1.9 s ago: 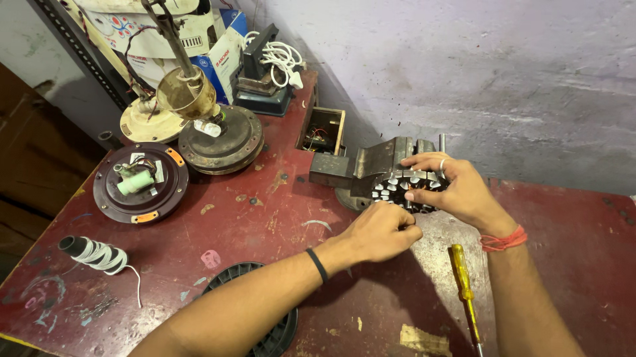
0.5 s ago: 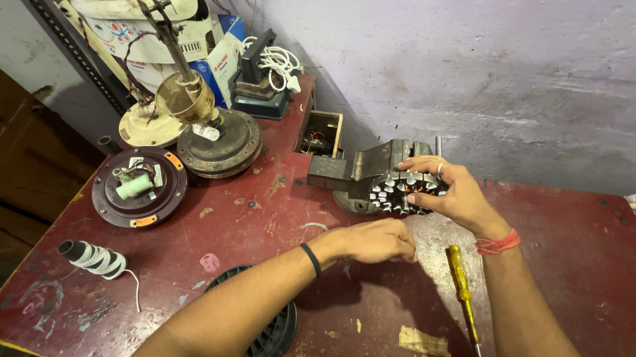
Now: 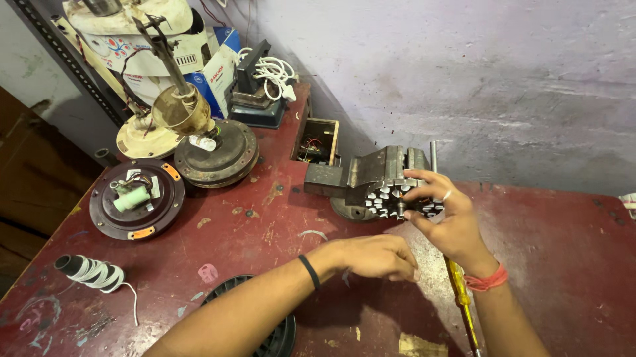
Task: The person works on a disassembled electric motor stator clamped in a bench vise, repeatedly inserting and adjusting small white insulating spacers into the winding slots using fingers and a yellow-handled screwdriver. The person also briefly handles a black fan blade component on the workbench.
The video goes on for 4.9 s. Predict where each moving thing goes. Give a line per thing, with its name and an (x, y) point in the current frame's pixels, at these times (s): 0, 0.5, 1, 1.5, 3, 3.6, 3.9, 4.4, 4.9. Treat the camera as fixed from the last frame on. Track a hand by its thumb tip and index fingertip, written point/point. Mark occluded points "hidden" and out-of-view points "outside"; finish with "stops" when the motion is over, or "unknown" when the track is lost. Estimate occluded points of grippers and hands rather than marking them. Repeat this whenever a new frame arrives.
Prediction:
left hand: (415, 277)/(392, 281) (409, 205)/(394, 223) (401, 193)/(392, 216) (391, 188)/(389, 196) (393, 187)/(388, 207) (393, 190)/(391, 207) (393, 190)/(391, 214) (395, 187)/(398, 214) (407, 213)/(396, 234)
right hand: (404, 215)/(405, 197) (415, 198)/(413, 196) (406, 205)/(404, 181) (411, 184)/(405, 171) (407, 199)/(409, 170) (407, 194)/(406, 173) (406, 195)/(407, 173) (409, 194)/(410, 176) (409, 201)/(409, 182)

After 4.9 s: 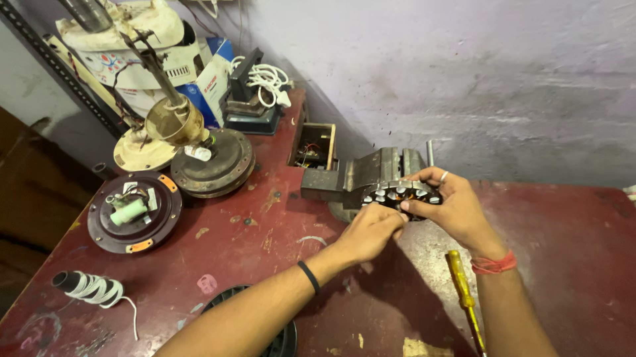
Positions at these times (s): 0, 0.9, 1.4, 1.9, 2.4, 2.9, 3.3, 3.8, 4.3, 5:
black plastic spool of copper wire: (254, 327) (254, 327) (254, 327) (254, 327) (254, 327) (249, 342) (245, 326) (301, 340) (294, 262) (186, 272)
left hand: (404, 217)/(394, 239) (408, 235)/(381, 247) (407, 218)/(393, 230) (391, 203)/(383, 209) (374, 189)/(367, 195) outside/(264, 284) outside/(258, 303) outside/(292, 301) (255, 271)/(245, 233) (141, 281)/(142, 256)
right hand: (406, 205)/(406, 186) (405, 200)/(418, 169) (408, 200)/(426, 175) (424, 199)/(449, 179) outside/(366, 354) outside/(357, 353) outside/(345, 349) outside/(325, 308) (370, 313)/(350, 329) (574, 355)/outside

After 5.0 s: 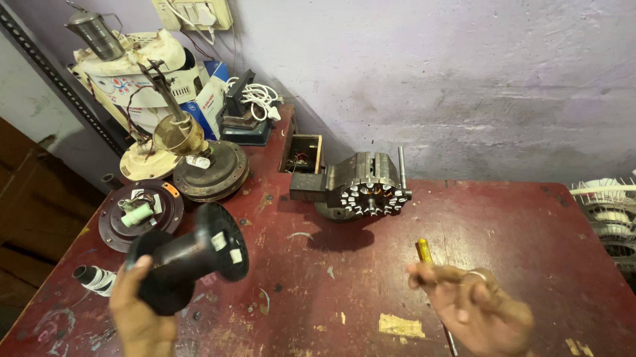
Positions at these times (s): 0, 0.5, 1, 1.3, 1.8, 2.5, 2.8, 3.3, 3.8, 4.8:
black plastic spool of copper wire: (187, 258) (157, 285) (182, 304) (209, 315) (244, 337) stops
left hand: (150, 261)/(149, 243) (130, 276)/(110, 266) (181, 296)/(149, 271) (233, 312)/(192, 279) (324, 236)/(311, 197) (368, 195)/(367, 180) (367, 193)/(365, 179) (366, 196)/(365, 177) (353, 193)/(358, 172) (356, 197)/(361, 177)
right hand: (482, 288)/(466, 323) (466, 274)/(467, 302) (451, 296)/(459, 314) (422, 349)/(428, 351) (433, 287)/(426, 290) (475, 283)/(472, 282) (455, 316)/(462, 306) (472, 336)/(470, 310) (427, 247)/(432, 239) (377, 275)/(378, 266)

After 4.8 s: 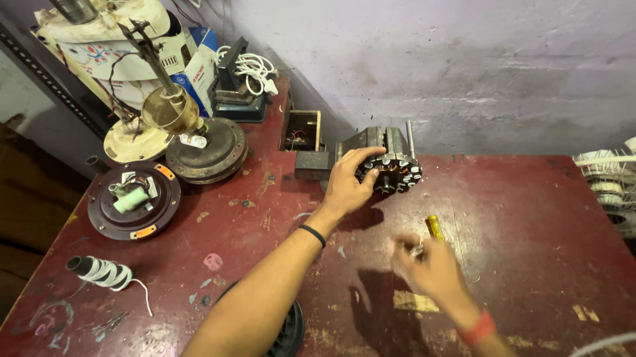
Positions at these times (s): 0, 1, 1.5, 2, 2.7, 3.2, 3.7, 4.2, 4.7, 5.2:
left hand: (376, 171)/(382, 150) (398, 243)/(408, 248) (372, 260)/(372, 247) (427, 304)/(443, 311) (385, 199)/(393, 196) (432, 355)/(440, 346) (376, 192)/(381, 200) (399, 201)/(397, 200) (380, 162)/(377, 149) (383, 162)/(373, 161)
right hand: (396, 249)/(396, 241) (415, 259)/(394, 247) (400, 247)/(392, 242) (438, 232)/(415, 231) (403, 329)/(392, 318) (410, 190)/(392, 192) unknown

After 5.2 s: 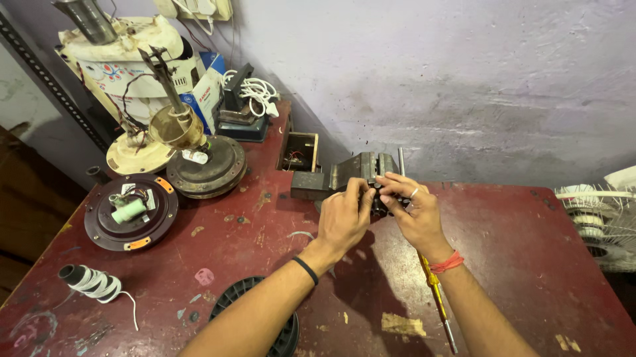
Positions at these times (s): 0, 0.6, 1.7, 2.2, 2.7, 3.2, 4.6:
left hand: (374, 189)/(364, 188) (368, 192)/(363, 184) (374, 194)/(360, 190) (366, 188)/(358, 196) (362, 190)/(357, 200) (366, 191)/(362, 204) (365, 205)/(372, 202)
right hand: (383, 198)/(381, 192) (383, 194)/(380, 173) (385, 191)/(381, 173) (381, 190)/(376, 176) (381, 190)/(376, 177) (383, 193)/(377, 178) (383, 198)/(384, 184)

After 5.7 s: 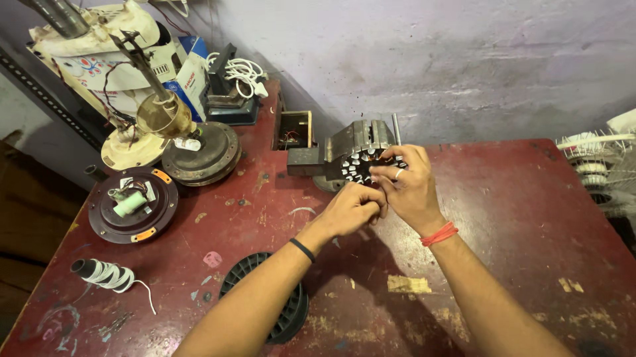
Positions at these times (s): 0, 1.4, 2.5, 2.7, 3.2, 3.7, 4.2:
left hand: (376, 209)/(380, 218) (384, 247)/(397, 253) (362, 160)/(371, 175) (363, 161)/(371, 178) (368, 166)/(375, 185) (364, 174)/(364, 191) (380, 196)/(371, 212)
right hand: (377, 179)/(373, 168) (378, 180)/(375, 169) (380, 161)/(384, 146) (379, 161)/(380, 141) (377, 159)/(372, 142) (376, 161)/(368, 149) (378, 166)/(369, 151)

